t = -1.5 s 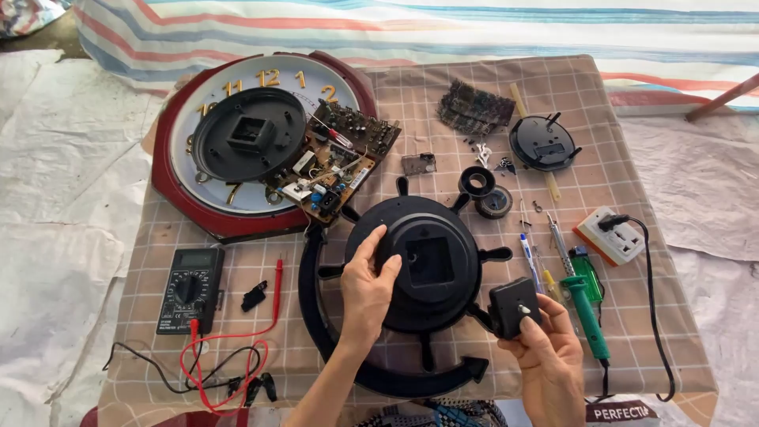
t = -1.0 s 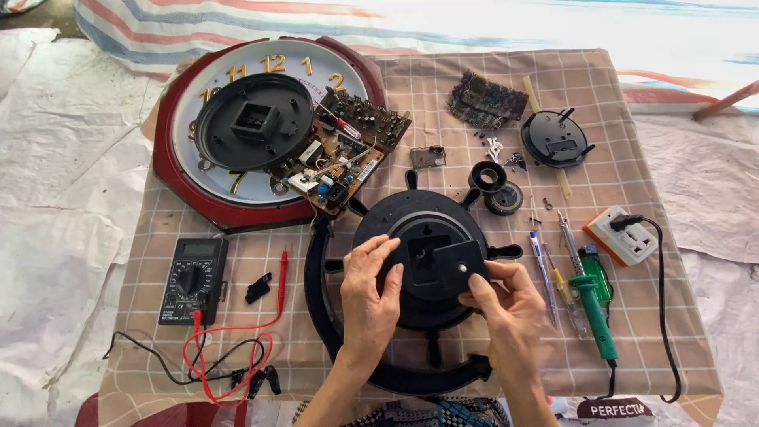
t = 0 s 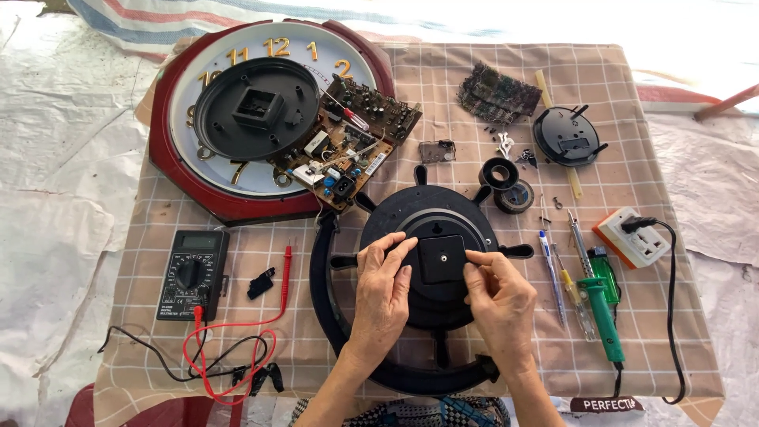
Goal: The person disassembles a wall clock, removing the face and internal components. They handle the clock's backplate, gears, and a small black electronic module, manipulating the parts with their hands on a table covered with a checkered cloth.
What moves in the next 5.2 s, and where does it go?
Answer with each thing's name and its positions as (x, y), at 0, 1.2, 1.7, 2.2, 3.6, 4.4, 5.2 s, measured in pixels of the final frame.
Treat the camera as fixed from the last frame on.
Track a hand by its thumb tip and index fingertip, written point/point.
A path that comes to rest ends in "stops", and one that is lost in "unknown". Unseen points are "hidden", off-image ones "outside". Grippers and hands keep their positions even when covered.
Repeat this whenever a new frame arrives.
small square black clock movement: (441, 259) (451, 275) (456, 281) (451, 267) (441, 268) (441, 266) (439, 261)
left hand: (408, 269)/(416, 240) (423, 290)/(430, 256) (427, 289)/(432, 255) (405, 256)/(409, 232) (433, 294)/(428, 257) (435, 270)/(426, 257) (439, 290)/(426, 255)
right hand: (467, 272)/(466, 257) (454, 293)/(456, 297) (483, 295)/(504, 274) (465, 271)/(472, 248) (460, 274)/(469, 285) (452, 272)/(455, 260) (449, 291)/(454, 256)

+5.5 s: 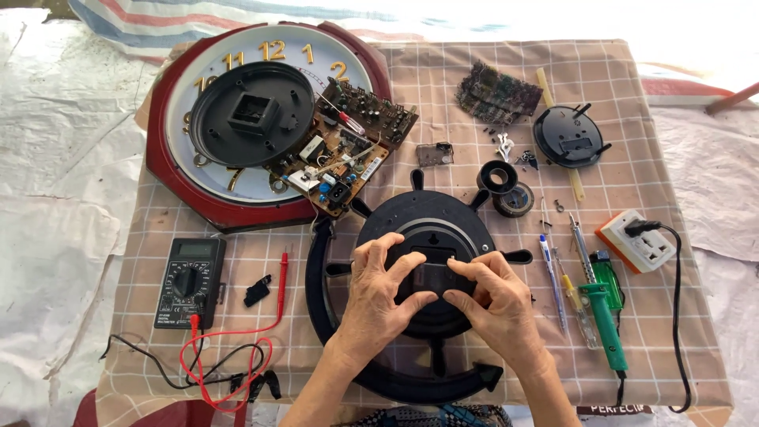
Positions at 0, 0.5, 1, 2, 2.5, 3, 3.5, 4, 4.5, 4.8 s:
left hand: (433, 297)/(424, 259) (424, 273)/(422, 265) (411, 269)/(418, 257) (405, 308)/(373, 248) (402, 297)/(372, 246) (367, 270)/(352, 234) (360, 263)/(356, 231) (360, 249)/(356, 226) (355, 241)/(359, 233) (353, 242)/(361, 235)
right hand: (447, 300)/(448, 265) (449, 302)/(451, 267) (524, 283)/(531, 255) (455, 325)/(474, 263) (453, 308)/(470, 255) (455, 311)/(472, 258) (484, 311)/(502, 262) (494, 308)/(500, 270) stops

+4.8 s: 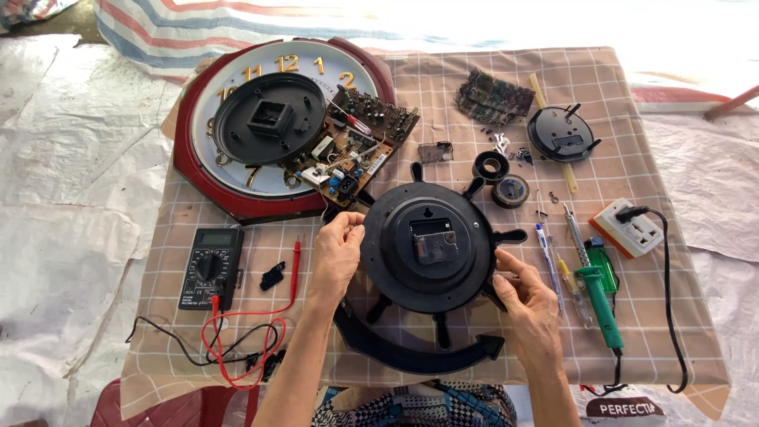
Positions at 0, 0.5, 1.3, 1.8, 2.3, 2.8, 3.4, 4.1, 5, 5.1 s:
round black domed clock backplate: (427, 247) (403, 229) (360, 222) (309, 214) (278, 223) (270, 232) (298, 240) (266, 270) (315, 164) (348, 166)
small round black dial plate with pegs: (560, 133) (560, 133) (560, 133) (560, 133) (560, 133) (560, 133) (561, 135) (560, 150) (564, 160) (564, 160)
left hand: (362, 228)/(370, 223) (335, 222)/(338, 211) (287, 222)/(294, 212) (236, 225)/(238, 214) (204, 242)/(205, 232) (197, 257)/(196, 244) (226, 261)/(228, 249) (192, 299)/(192, 286) (223, 180)/(225, 170) (263, 174)/(267, 163)
right hand: (495, 282)/(499, 253) (512, 280)/(517, 252) (501, 291)/(478, 280) (499, 301)/(476, 285) (496, 287)/(473, 267) (509, 273)/(499, 249) (556, 167)/(569, 140) (573, 174)/(577, 162) (427, 158)/(407, 154) (434, 155)/(403, 158)

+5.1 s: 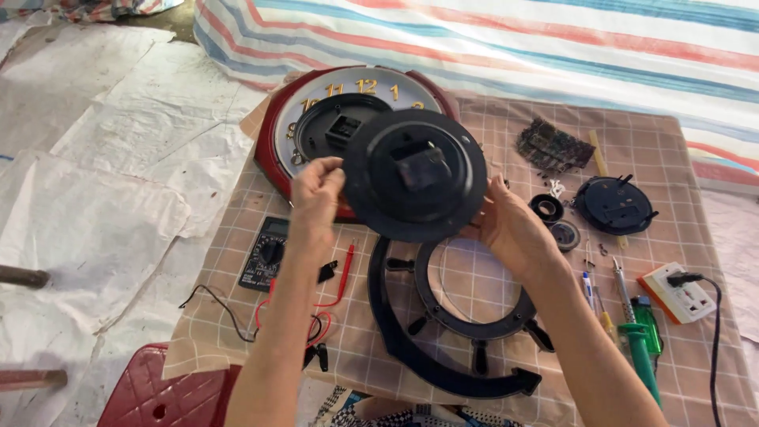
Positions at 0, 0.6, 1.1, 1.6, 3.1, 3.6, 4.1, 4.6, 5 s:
round black domed clock backplate: (414, 176) (490, 202) (611, 107) (575, 134) (532, 161) stops
left hand: (339, 170)/(344, 161) (415, 186)/(415, 180) (490, 86)/(505, 77) (501, 103)/(503, 96) (463, 114)/(474, 115) (345, 192)/(334, 164) (291, 170)/(264, 158) (272, 168)/(259, 172) (263, 156)/(255, 162)
right hand: (500, 177)/(467, 175) (560, 205)/(547, 212) outside/(705, 104) (659, 139)/(640, 134) (582, 169)/(587, 166) (605, 219)/(606, 201) (579, 271)/(572, 252) (568, 302)/(562, 286) (586, 316)/(579, 303)

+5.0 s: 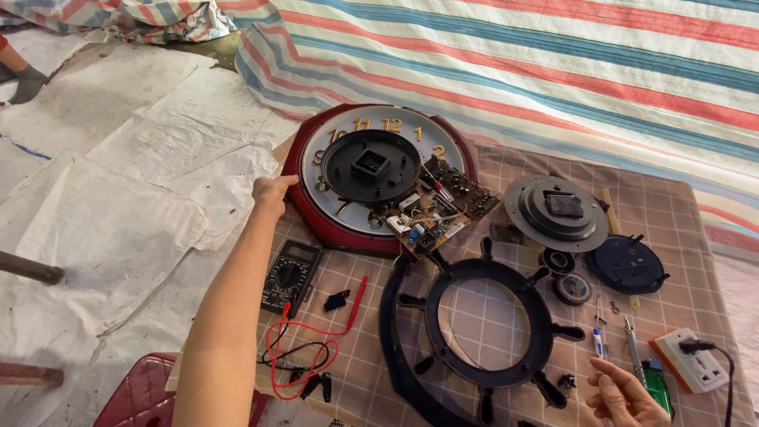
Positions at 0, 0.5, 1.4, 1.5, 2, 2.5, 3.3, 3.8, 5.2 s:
black ship-wheel and anchor clock frame: (483, 336) (483, 336) (499, 343) (519, 343) (596, 366) (508, 364) (624, 352) outside hidden
left hand: (294, 179)/(285, 182) (291, 183)/(278, 190) (384, 299)/(385, 291) (383, 302)/(386, 290) (474, 318)/(476, 288) (497, 299)/(482, 276) (454, 260)/(457, 250) (468, 266)/(476, 261) (551, 250)/(553, 244)
right hand: (605, 382)/(597, 367) (589, 380)/(581, 361) (574, 365)/(571, 370) (591, 370)/(582, 375) (669, 406)/(654, 409) (577, 396)/(562, 397) (676, 411)/(663, 406) outside unknown

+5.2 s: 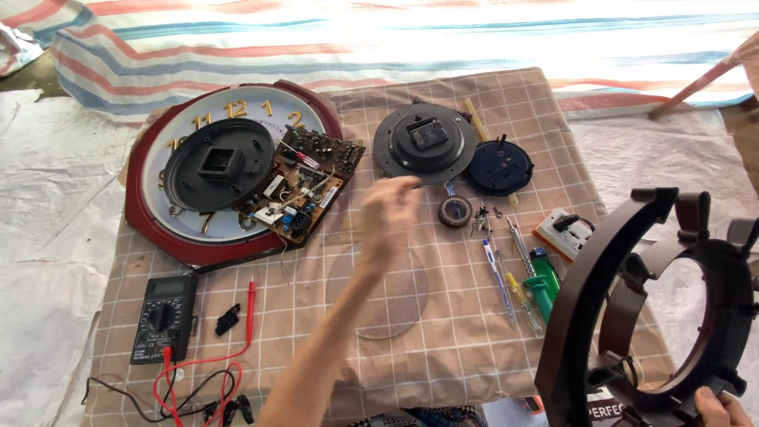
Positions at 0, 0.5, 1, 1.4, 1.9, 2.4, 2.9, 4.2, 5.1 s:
black ship-wheel and anchor clock frame: hidden (603, 302) (444, 305) (515, 310) (414, 300) (403, 295) (398, 287) (383, 310) (384, 309)
clear round glass disc: (377, 291) (375, 292) (355, 295) (370, 292) (331, 302) stops
left hand: (418, 194)/(419, 187) (359, 280)/(342, 260) (318, 276)/(333, 272) (375, 272)/(362, 256) (278, 276)/(312, 266) (320, 293)/(315, 275) (318, 279)/(316, 263) (299, 298)/(298, 292) (301, 298)/(302, 291)

